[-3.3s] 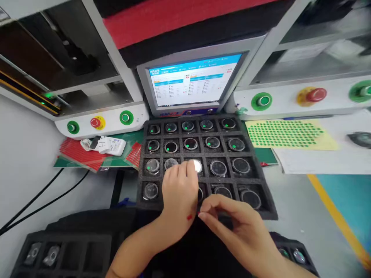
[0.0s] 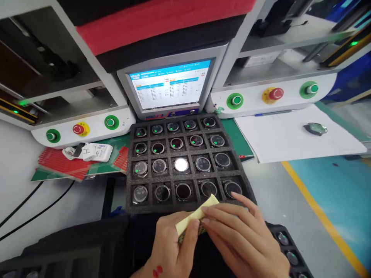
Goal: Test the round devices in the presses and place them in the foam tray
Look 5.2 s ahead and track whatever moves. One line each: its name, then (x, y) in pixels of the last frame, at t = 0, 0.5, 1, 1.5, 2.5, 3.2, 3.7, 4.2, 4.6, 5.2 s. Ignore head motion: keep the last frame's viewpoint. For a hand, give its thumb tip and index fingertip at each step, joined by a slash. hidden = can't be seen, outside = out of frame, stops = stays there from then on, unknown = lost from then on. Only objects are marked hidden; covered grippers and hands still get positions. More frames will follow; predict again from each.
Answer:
yellow sheet of green dot stickers: (196, 219) (180, 205) (176, 197) (160, 201) (169, 197) (155, 203) (158, 208) (148, 204) (147, 206) (140, 206)
left hand: (193, 222)/(200, 210) (174, 211)/(176, 211) (174, 200)/(177, 212) (178, 205)/(188, 214) (176, 202)/(180, 220) (166, 197)/(166, 223) (164, 199)/(171, 219) (161, 194)/(167, 221) (159, 198)/(161, 222) (151, 193)/(169, 194)
right hand: (209, 225)/(201, 229) (221, 157)/(224, 164) (218, 160)/(227, 164) (184, 206)/(176, 208) (200, 166)/(202, 171) (187, 207)/(179, 208) (190, 209)/(183, 213) (184, 205)/(180, 208) (178, 168)/(179, 174) (177, 201)/(170, 200)

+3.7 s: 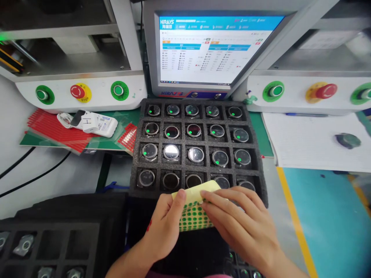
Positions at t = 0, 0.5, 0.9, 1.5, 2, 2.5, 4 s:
yellow sheet of green dot stickers: (194, 210) (188, 205) (186, 205) (180, 202) (179, 206) (174, 204) (158, 213)
left hand: (181, 191)/(181, 209) (179, 185)/(178, 212) (173, 188)/(170, 212) (165, 181)/(181, 183) (168, 189)/(182, 186) (161, 186)/(178, 185) (154, 187)/(164, 192)
right hand: (211, 205)/(201, 208) (205, 200)/(199, 203) (193, 156)/(193, 162) (200, 196)/(193, 195) (199, 202)/(190, 203) (189, 201)/(183, 201) (170, 197)/(161, 192)

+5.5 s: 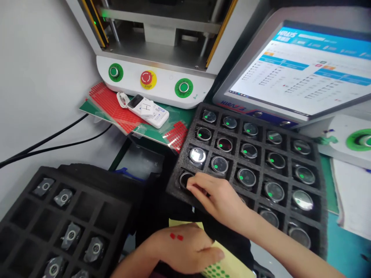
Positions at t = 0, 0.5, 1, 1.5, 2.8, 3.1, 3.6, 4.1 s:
yellow sheet of green dot stickers: (217, 263) (213, 237) (215, 234) (217, 232) (235, 225) (236, 231) (221, 253) (224, 256)
left hand: (219, 255)/(195, 258) (206, 220)/(202, 229) (210, 224)/(209, 229) (210, 225)/(215, 230) (232, 212)/(214, 242) (230, 213)/(214, 243) outside (236, 274)/(210, 277)
right hand: (192, 183)/(190, 191) (187, 183)/(185, 190) (194, 186)/(193, 191) (193, 181)/(184, 180) (246, 227)/(235, 227) (256, 238)/(242, 234) (221, 196)/(215, 201) (223, 194)/(222, 196)

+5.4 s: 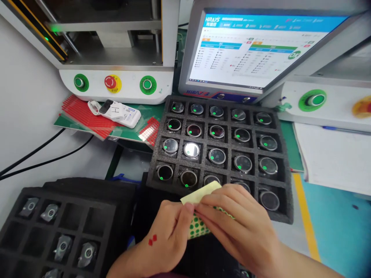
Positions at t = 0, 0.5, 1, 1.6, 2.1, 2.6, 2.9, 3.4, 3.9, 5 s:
yellow sheet of green dot stickers: (200, 214) (210, 231) (229, 255) (220, 226) (206, 213) (222, 217) (218, 220) (235, 260) (234, 253) (223, 225)
green dot sticker: hidden hidden (227, 194) (209, 184) stops
green dot sticker: hidden hidden hidden hidden hidden hidden hidden (243, 194) (237, 189) (239, 190)
left hand: (187, 203)/(191, 224) (196, 220)/(204, 229) (214, 228)/(199, 257) (205, 206)/(197, 236) (200, 202)/(196, 210) (223, 214)/(216, 210) (218, 214)/(216, 211) (223, 249)/(213, 274) (212, 227)/(206, 239) (220, 212)/(218, 243)
right hand: (201, 210)/(194, 211) (225, 232)/(211, 226) (234, 195)/(229, 201) (240, 192)/(236, 195) (231, 223)/(209, 211) (260, 243)/(221, 220) (242, 236)/(218, 222) (250, 193)/(245, 199) (243, 185)/(244, 191) (250, 227)/(234, 226)

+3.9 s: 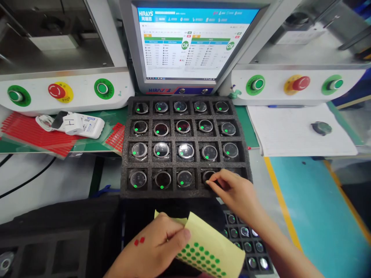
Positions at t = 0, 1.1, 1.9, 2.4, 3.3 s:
yellow sheet of green dot stickers: (206, 249) (193, 224) (198, 204) (201, 193) (193, 118)
left hand: (183, 229)/(179, 244) (186, 214)/(187, 246) unknown
right hand: (210, 177)/(213, 182) (211, 222)/(200, 223) (245, 191)/(244, 182) (251, 159)/(239, 172) outside

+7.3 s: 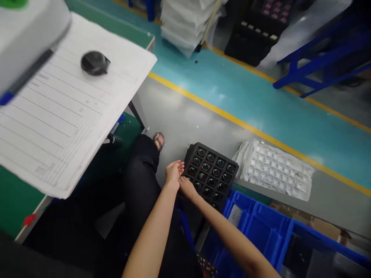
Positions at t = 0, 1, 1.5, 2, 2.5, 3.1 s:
stack of black foam trays with round devices: (210, 176) (216, 175) (215, 174) (214, 173) (216, 173) (219, 173)
right hand: (175, 183)/(175, 178) (188, 177)/(188, 172) unknown

